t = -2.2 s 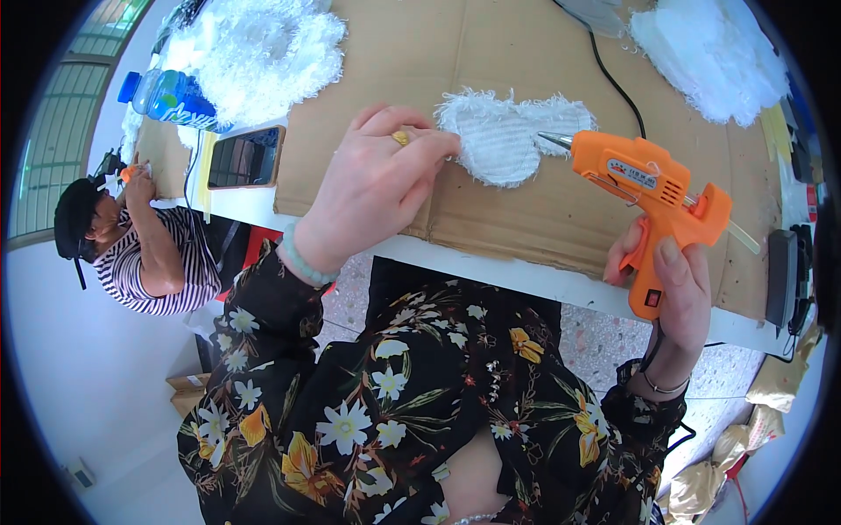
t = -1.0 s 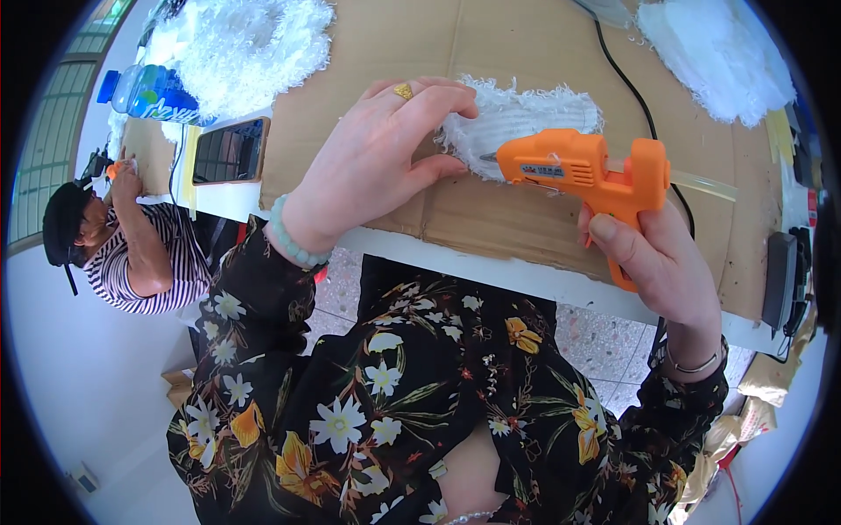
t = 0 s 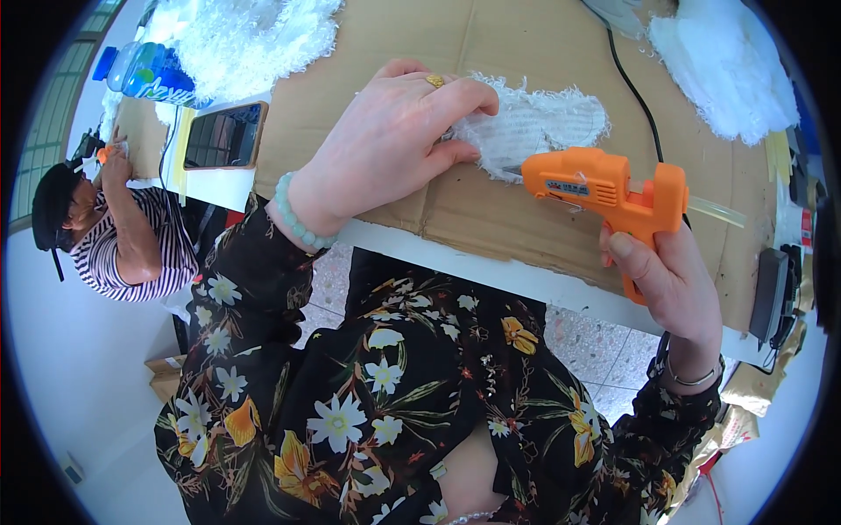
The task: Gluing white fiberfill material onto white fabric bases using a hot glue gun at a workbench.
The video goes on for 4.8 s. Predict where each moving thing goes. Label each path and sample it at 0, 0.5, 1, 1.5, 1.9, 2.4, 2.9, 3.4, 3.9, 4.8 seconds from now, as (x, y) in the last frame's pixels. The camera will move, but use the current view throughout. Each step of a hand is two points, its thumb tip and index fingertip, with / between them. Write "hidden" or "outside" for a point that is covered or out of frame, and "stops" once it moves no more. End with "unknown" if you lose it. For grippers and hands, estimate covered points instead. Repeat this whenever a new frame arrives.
orange hot glue gun: (612, 194) (623, 197) (610, 190) (660, 183) (666, 191) (634, 186) (624, 190) (635, 180) (637, 163) (635, 186)
left hand: (468, 146)/(485, 111) (468, 146)/(489, 108) (470, 148)/(492, 109) (475, 176)/(491, 134) (483, 155)/(483, 145) (474, 141)/(490, 118) (506, 172)/(507, 113) (491, 169)/(498, 139) (500, 159)/(486, 143) (486, 158)/(492, 141)
right hand: (611, 242)/(603, 207) (621, 244)/(616, 192) (612, 235)/(602, 197) (668, 237)/(642, 203) (673, 240)/(646, 221) (635, 227)/(620, 208) (620, 238)/(611, 198) (631, 223)/(620, 190) (630, 203)/(624, 181) (629, 233)/(623, 205)

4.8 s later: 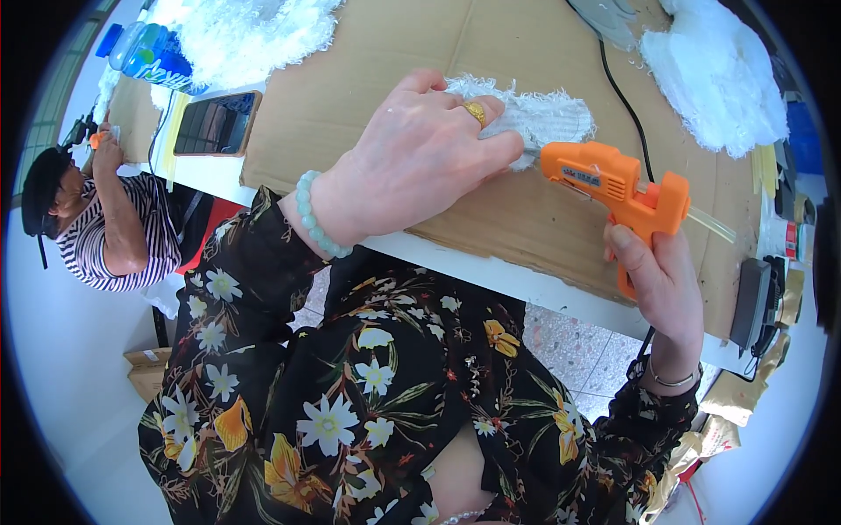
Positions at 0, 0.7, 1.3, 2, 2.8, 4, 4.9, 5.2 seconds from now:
orange hot glue gun: (622, 190) (648, 169) (686, 194) (665, 197) (665, 191) (661, 188) (660, 189) (673, 189)
white fringed fabric base: (528, 121) (520, 122) (526, 125) (526, 114) (509, 109) (509, 111) (513, 102) (526, 136)
left hand: (478, 159)/(487, 143) (473, 153)/(470, 153) (481, 145)/(488, 110) (495, 144)/(491, 135) (464, 98)/(471, 80) (483, 127)/(500, 83) (502, 116)/(522, 73) (482, 52)/(500, 38)
right hand: (615, 234)/(609, 209) (642, 207)/(627, 193) (684, 237)/(651, 215) (667, 239)/(628, 206) (663, 229)/(628, 206) (665, 227)/(626, 213) (663, 228)/(623, 212) (673, 228)/(637, 206)

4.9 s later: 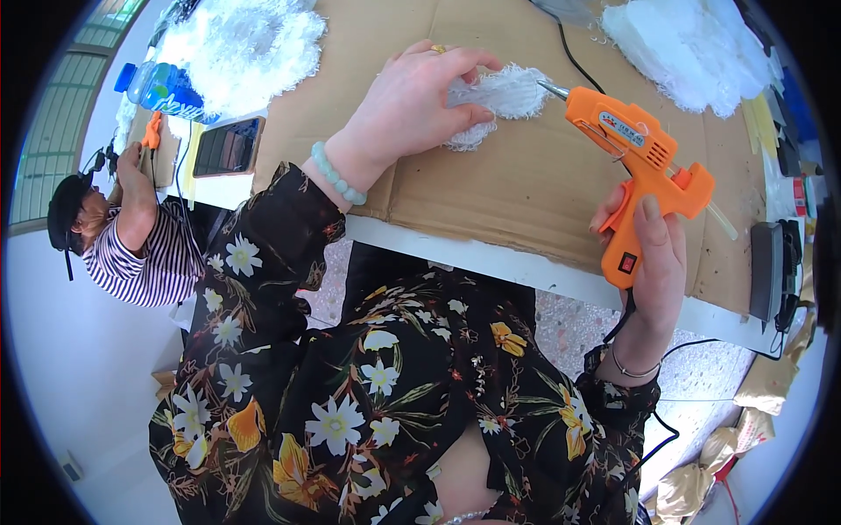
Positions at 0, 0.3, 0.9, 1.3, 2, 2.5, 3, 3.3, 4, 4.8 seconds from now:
orange hot glue gun: (641, 154) (655, 151) (654, 141) (648, 134) (649, 138) (651, 135) (654, 136) (651, 138) (651, 142) (655, 148)
white fringed fabric base: (482, 96) (511, 121) stops
left hand: (483, 114)/(494, 70) (454, 57)/(469, 42) (484, 77)/(495, 49) (522, 72)/(536, 54) (532, 65)/(549, 54) (534, 57)/(549, 50) (534, 51)/(548, 49) (537, 55)/(551, 55) (523, 70)/(545, 65) (525, 76)/(543, 69)
right hand: (650, 191)/(610, 186) (662, 190)/(624, 178) (659, 174)/(633, 163) (639, 167)/(623, 169) (636, 169)/(631, 179) (642, 169)/(638, 189) (645, 170)/(642, 185) (642, 171)/(640, 185) (643, 178)/(642, 186) (647, 183)/(648, 191)

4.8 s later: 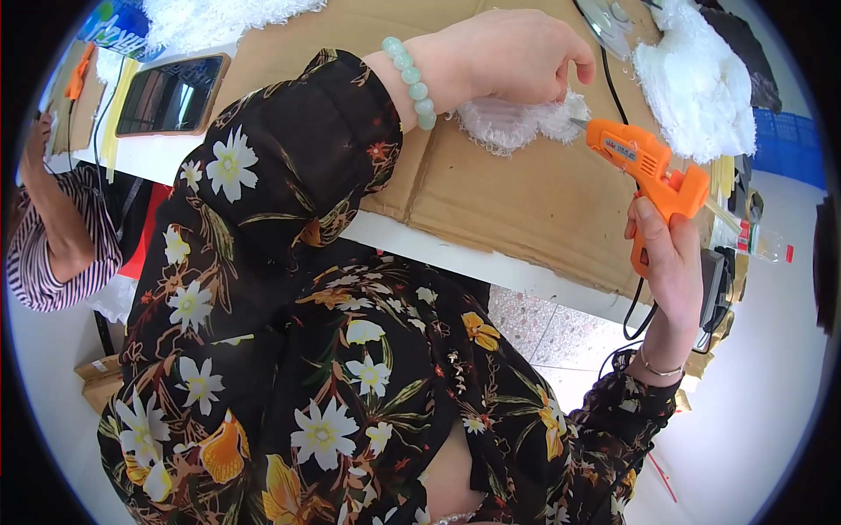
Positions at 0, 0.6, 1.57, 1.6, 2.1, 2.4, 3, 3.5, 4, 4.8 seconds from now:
orange hot glue gun: (652, 169) (651, 173) (640, 170) (639, 170) (633, 160) (634, 162) (631, 162) (642, 165) (688, 218) (642, 171)
left hand: (557, 74)/(570, 74) (559, 73)/(571, 72) (560, 72)/(573, 72) (560, 72)/(574, 72) (574, 68)/(585, 64) (578, 75)/(590, 68) (582, 78)/(589, 71) (570, 78)/(580, 72) (543, 65)/(559, 67) (453, 209)/(496, 165)
right hand: (643, 198)/(633, 205) (644, 204)/(635, 209) (631, 208)/(626, 193) (632, 208)/(626, 196) (625, 199)/(625, 179) (624, 204)/(624, 181) (619, 201)/(621, 178) (635, 200)/(629, 187) (687, 247)/(656, 242) (638, 210)/(629, 189)

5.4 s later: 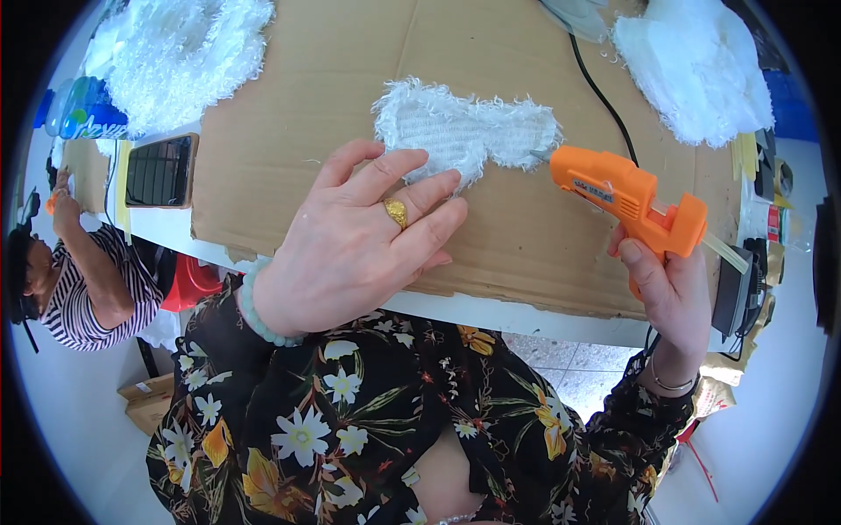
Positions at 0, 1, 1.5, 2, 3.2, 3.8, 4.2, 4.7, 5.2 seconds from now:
orange hot glue gun: (633, 198) (605, 184) (605, 175) (633, 189) (686, 177) (637, 169) stops
white fringed fabric base: (463, 131) (463, 131) (463, 131) (463, 131) (463, 131) (434, 107) (435, 118) (451, 117) (451, 113)
left hand: (422, 253)/(454, 204) (415, 253)/(446, 202) (414, 251)/(445, 200) (417, 250)/(449, 198) (476, 68)/(509, 61) (471, 68)/(475, 73) (438, 90)/(465, 90) (448, 83)/(479, 86) (424, 98)/(477, 93)
right hand: (627, 241)/(627, 232) (599, 234)/(604, 227) (598, 228)/(600, 203) (628, 236)/(630, 218) (696, 212)/(657, 186) (648, 202)/(601, 187) (647, 208)/(602, 190) (640, 200)/(597, 186) (638, 201)/(594, 188)

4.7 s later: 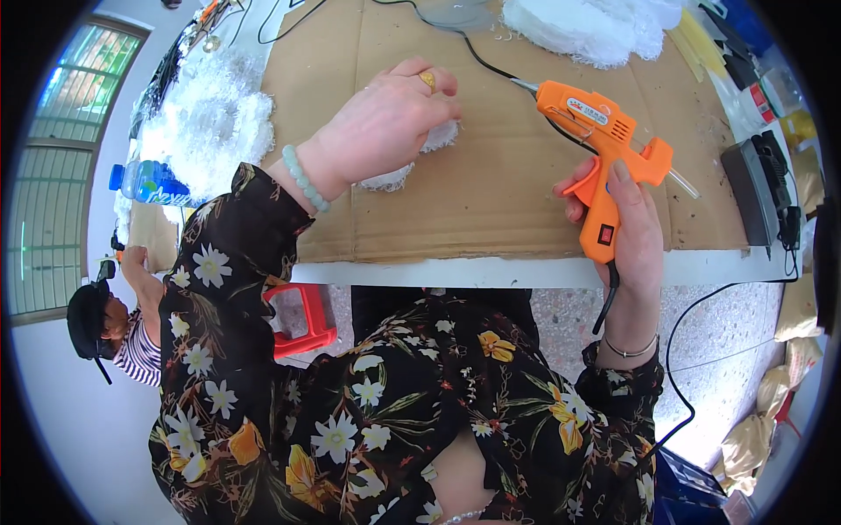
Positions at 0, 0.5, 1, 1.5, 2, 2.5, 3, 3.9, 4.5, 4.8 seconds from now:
white fringed fabric base: (423, 146) (421, 142) (417, 131) (401, 141) (403, 129) (408, 126) (406, 124) (412, 127) (394, 130) (393, 134)
left hand: (421, 119)/(449, 113) (406, 137)/(447, 120) (406, 153)/(441, 130) (395, 121)/(421, 109) (429, 141)/(419, 93) (427, 130)/(423, 111) (434, 126)/(425, 94) (412, 152)/(415, 127) (393, 125)/(389, 120) (396, 122)/(392, 115)

